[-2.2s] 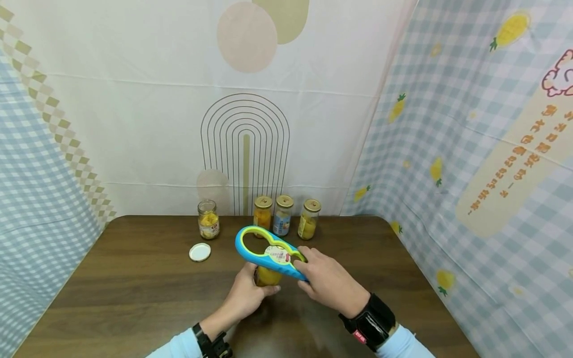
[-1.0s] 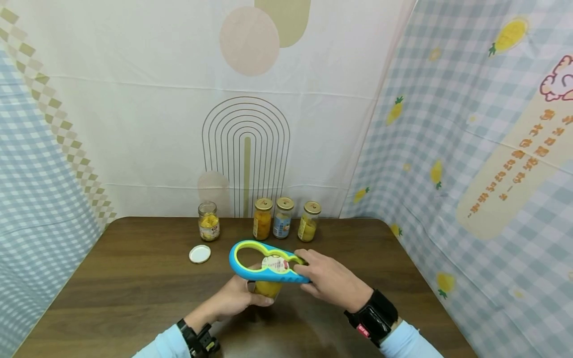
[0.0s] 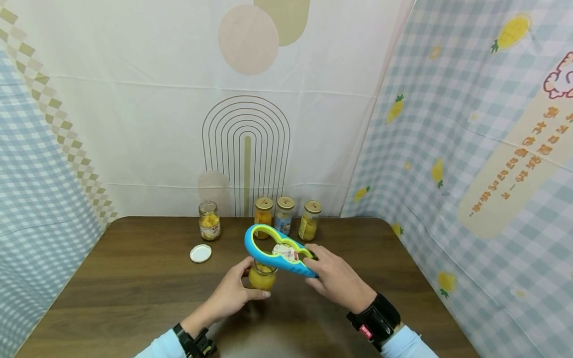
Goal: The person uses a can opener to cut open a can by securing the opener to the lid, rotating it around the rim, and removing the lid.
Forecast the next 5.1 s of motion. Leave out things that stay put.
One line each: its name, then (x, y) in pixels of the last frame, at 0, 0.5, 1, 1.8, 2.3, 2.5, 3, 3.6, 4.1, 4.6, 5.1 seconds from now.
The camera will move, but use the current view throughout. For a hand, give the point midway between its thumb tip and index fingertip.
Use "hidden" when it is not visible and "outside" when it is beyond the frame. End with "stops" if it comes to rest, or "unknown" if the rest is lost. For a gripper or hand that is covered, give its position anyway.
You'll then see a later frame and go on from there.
glass jar of yellow fruit: (262, 275) (253, 268) (240, 256) (241, 241) (240, 228) (239, 223) stops
left hand: (271, 276) (261, 268) (249, 256) (245, 243) (244, 231) (241, 226) (240, 222) (237, 230) (252, 260) (256, 274) (272, 258)

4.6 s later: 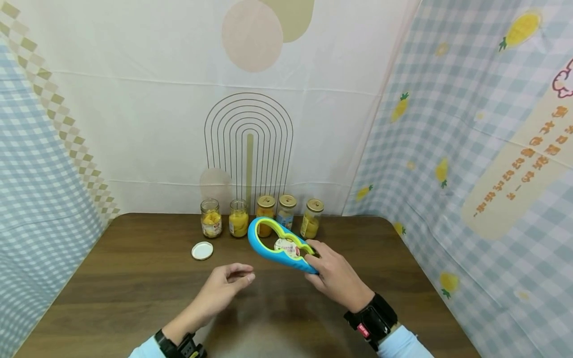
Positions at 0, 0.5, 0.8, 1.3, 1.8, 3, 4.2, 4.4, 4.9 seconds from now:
blue and green jar opener: (283, 246) (282, 247) (278, 249) (278, 252) (277, 254) (294, 243) (300, 246) (300, 245) (297, 249)
white jar lid with red print: (286, 248) (285, 250) (282, 252) (282, 254) (281, 256) (255, 264) (240, 274) stops
left hand: (256, 272) (273, 256) (280, 246) (280, 245) (280, 247) (261, 259) (245, 276) stops
right hand: (308, 269) (307, 272) (305, 273) (305, 275) (304, 276) (316, 267) (321, 272) stops

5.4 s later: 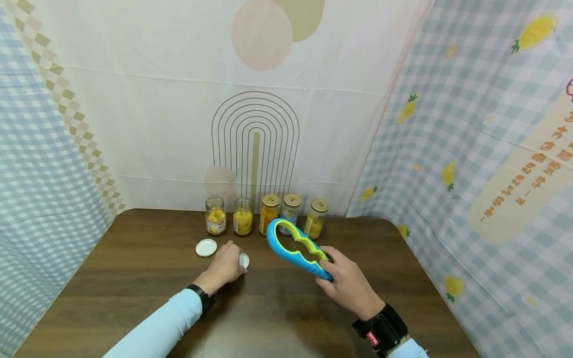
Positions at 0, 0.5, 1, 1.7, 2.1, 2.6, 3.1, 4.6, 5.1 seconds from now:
white jar lid with red print: (243, 261) (244, 248) stops
left hand: (247, 264) (248, 250) (247, 250) (251, 253) (260, 263) (270, 270) (272, 267) (268, 222) (271, 218)

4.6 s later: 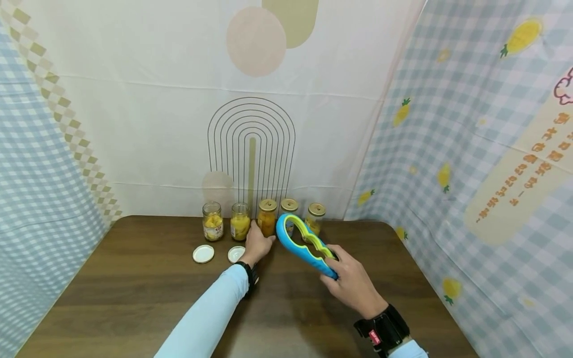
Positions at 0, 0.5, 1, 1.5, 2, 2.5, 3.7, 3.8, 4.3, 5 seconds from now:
blue and green jar opener: (306, 246) (305, 245) (307, 245) (304, 244) (302, 243) (300, 243) (279, 249) (279, 249) (279, 251) (280, 256)
glass jar of orange fruit: (267, 221) (267, 220) (268, 223) (265, 236) (263, 257) (265, 265) (274, 272) (273, 273) (273, 275) (275, 284)
gold jar lid: (268, 205) (268, 206) (268, 210) (265, 219) (265, 240) (269, 248) (285, 249) (284, 250) (283, 252) (286, 257)
left hand: (266, 226) (269, 222) (271, 226) (271, 238) (270, 259) (274, 266) (280, 267) (281, 267) (282, 267) (286, 274)
right hand: (325, 273) (324, 272) (326, 272) (323, 271) (322, 270) (320, 271) (309, 272) stops

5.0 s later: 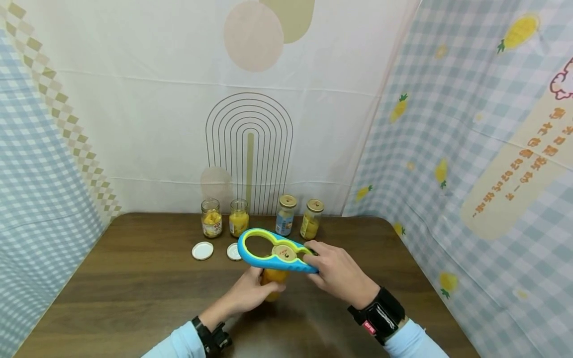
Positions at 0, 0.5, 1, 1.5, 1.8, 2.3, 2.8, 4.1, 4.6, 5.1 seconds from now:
blue and green jar opener: (278, 252) (282, 253) (288, 248) (296, 241) (300, 240) (304, 241) (306, 241) (304, 244) stops
glass jar of orange fruit: (274, 279) (273, 282) (271, 275) (261, 266) (263, 258) (266, 244) (266, 240) (266, 215) stops
gold jar lid: (285, 253) (288, 254) (293, 250) (303, 243) (306, 242) (311, 243) (311, 243) (309, 246) stops
left hand: (284, 270) (283, 270) (282, 268) (272, 261) (273, 256) (274, 244) (273, 241) (269, 219) (269, 220) (270, 233)
right hand: (309, 269) (311, 271) (312, 268) (319, 266) (322, 266) (327, 267) (327, 267) stops

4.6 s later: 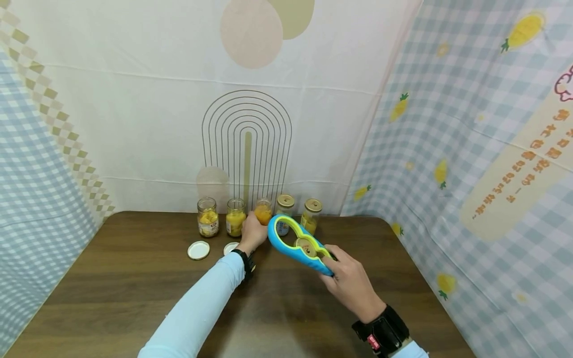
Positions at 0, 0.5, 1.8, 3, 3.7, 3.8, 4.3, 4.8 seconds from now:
blue and green jar opener: (300, 245) (299, 244) (289, 251) (284, 256) (297, 247) (299, 245) (307, 240) (307, 240)
gold jar lid: (305, 247) (304, 246) (295, 253) (290, 259) (271, 258) (266, 258) (256, 282) (260, 282)
left hand: (267, 219) (268, 234) (286, 255) (290, 251) (277, 253) (273, 257) (268, 279) (269, 282)
right hand: (323, 271) (321, 269) (314, 274) (305, 277) (320, 271) (322, 270) (328, 265) (328, 266)

